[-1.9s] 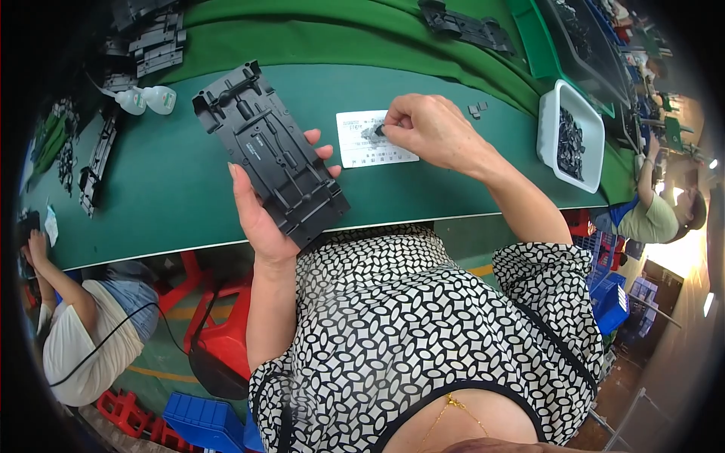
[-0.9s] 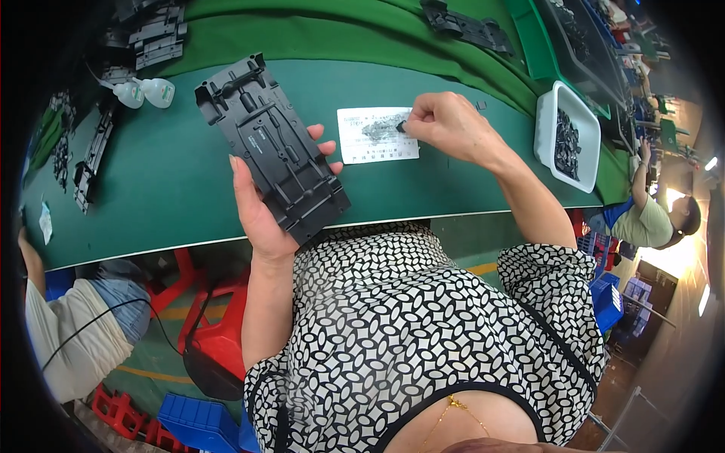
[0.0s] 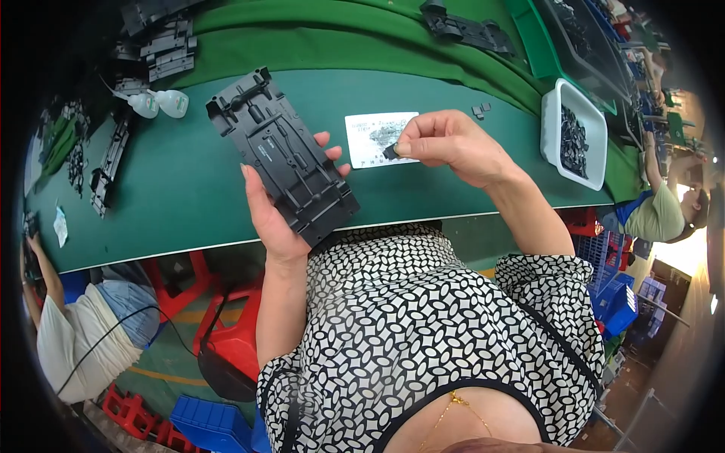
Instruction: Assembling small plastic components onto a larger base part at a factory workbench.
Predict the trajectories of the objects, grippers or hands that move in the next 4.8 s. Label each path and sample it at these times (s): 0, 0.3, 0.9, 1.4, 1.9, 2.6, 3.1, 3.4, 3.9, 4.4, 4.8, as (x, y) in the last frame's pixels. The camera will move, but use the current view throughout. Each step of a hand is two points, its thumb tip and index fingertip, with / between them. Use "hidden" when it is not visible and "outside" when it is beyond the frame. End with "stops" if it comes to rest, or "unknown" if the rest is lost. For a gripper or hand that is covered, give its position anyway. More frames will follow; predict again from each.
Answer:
black plastic model car chassis: (284, 157) (285, 157) (289, 157) (289, 155) (290, 153) (263, 164) (272, 165) (277, 166) (254, 154) stops
small black plastic tab: (391, 152) (388, 178) (373, 209) (373, 211) (373, 213) (369, 211) (371, 218) (375, 216) hidden hidden hidden
left hand: (240, 167)/(298, 128) (235, 170)/(302, 127) (229, 183)/(312, 130) unknown
right hand: (402, 151)/(404, 157) (407, 181)/(404, 173) (401, 218)/(396, 210) (403, 221)/(390, 211) (400, 225)/(396, 218) (401, 210)/(400, 207) (380, 223)/(379, 247) (387, 226)/(381, 246) (486, 120)/(487, 112) (486, 112)/(483, 106) (488, 113)/(483, 104)

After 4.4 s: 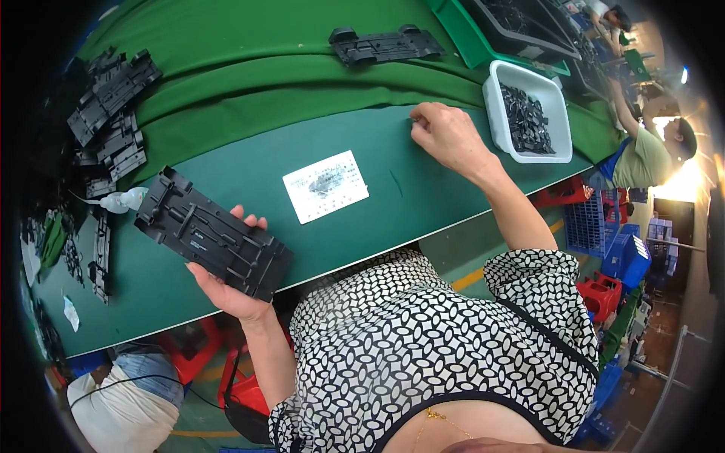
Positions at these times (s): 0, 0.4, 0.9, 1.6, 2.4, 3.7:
small black plastic tab: (411, 129) (411, 130) (342, 174) (334, 169) (330, 178) hidden
right hand: (420, 125)/(417, 119) (419, 127)/(414, 118) (356, 173)/(351, 166) (344, 164)/(348, 158) (340, 173)/(339, 168) (351, 178)/(345, 180)

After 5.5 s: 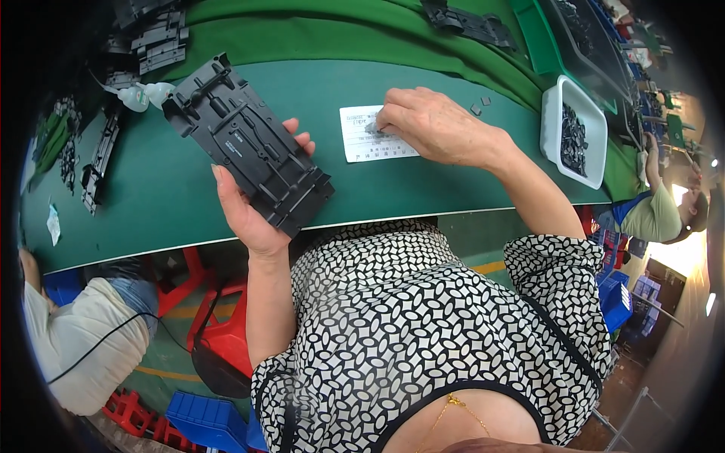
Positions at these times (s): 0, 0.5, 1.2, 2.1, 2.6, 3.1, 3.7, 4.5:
black plastic model car chassis: (248, 145) (248, 144) (253, 145) (305, 116) (309, 117) (311, 116) (315, 116) (255, 128)
small black plastic tab: hidden hidden (401, 140) (345, 216) (343, 217) (343, 220) (340, 223) (345, 227)
left hand: (211, 168)/(257, 118) (211, 167)/(255, 116) (206, 171)/(255, 117) (234, 142)/(330, 103) (234, 142)/(331, 100) (232, 144)/(331, 100) (231, 150)/(331, 100) (244, 250)/(269, 101)
right hand: (401, 129)/(391, 125) (406, 133)/(395, 130) (407, 131)/(408, 139) (373, 222)/(358, 209) (371, 226)/(358, 212) (378, 221)/(359, 215) (376, 226)/(357, 219) (363, 221)/(365, 241)

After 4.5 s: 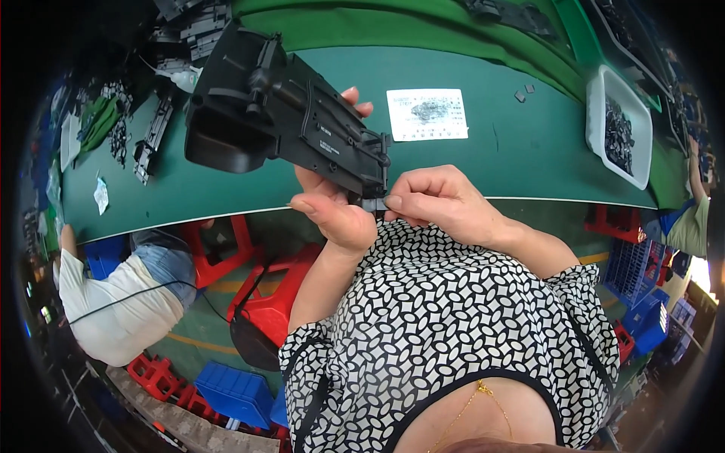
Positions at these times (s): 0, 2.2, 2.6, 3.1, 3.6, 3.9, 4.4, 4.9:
black plastic model car chassis: (292, 119) outside outside outside outside stops
black plastic model car chassis: (510, 14) (510, 14) (510, 14) (510, 14) (510, 14) (510, 14) (495, 13) (439, 74)
left hand: (279, 215)/(306, 94) (252, 35)/(220, 9) outside outside outside (426, 13)/outside outside (334, 89)/(350, 95)
right hand: (391, 201)/(392, 219) (486, 186)/(494, 189) (482, 182)/(490, 187) (483, 184)/(490, 186) (474, 183)/(483, 187) (474, 183)/(484, 187) (470, 185)/(481, 191) (538, 147)/(540, 135)

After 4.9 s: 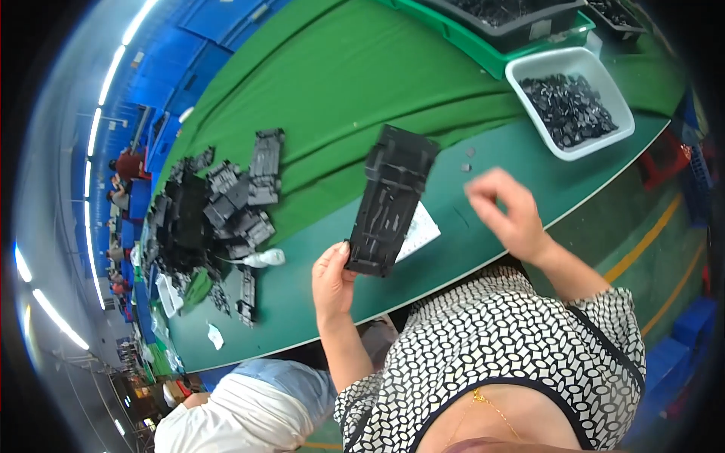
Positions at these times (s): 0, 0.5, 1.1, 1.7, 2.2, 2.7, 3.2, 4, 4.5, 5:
black plastic model car chassis: (391, 200) (362, 289) (328, 294) (335, 285) stops
small black plastic tab: (470, 152) (470, 152) (470, 152) (470, 152) (452, 180) (430, 211) (418, 230) (401, 234) hidden hidden
left hand: (339, 249)/(351, 246) (276, 328)/(297, 292) (296, 318)/(313, 265) (308, 305)/(325, 267) (310, 305)/(327, 267) (311, 301)/(331, 261) (313, 301)/(336, 262) unknown
right hand: (472, 207)/(470, 196) (421, 251)/(416, 254) (474, 204)/(468, 199) (485, 150)/(481, 143) (480, 153)/(476, 147) (435, 212)/(432, 207) (421, 233)/(416, 227) (421, 225)/(402, 231) (426, 224)/(407, 232) (425, 226)/(414, 232)

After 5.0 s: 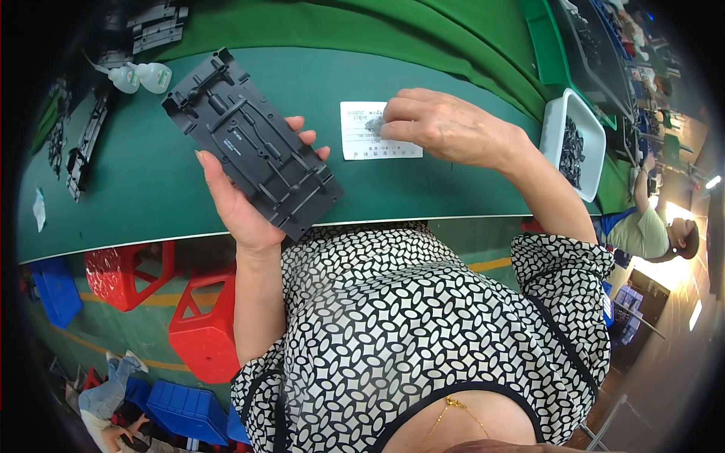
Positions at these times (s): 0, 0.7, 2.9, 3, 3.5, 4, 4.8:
black plastic model car chassis: (253, 144) (253, 144) (256, 142) (257, 141) (259, 141) (258, 142) (275, 146)
small black plastic tab: hidden hidden (406, 124) (399, 125) (383, 126) (392, 157) (377, 202)
left hand: (194, 158)/(274, 111) (194, 159)/(274, 110) (198, 155)/(275, 107) (199, 156)/(274, 107) (197, 154)/(281, 110) (197, 156)/(270, 104) (199, 169)/(301, 107)
right hand: (415, 136)/(400, 134) (421, 134)/(395, 126) (415, 125)/(416, 118) (410, 127)/(410, 120) (397, 129)/(396, 121) (408, 154)/(400, 150) (404, 213)/(400, 202)

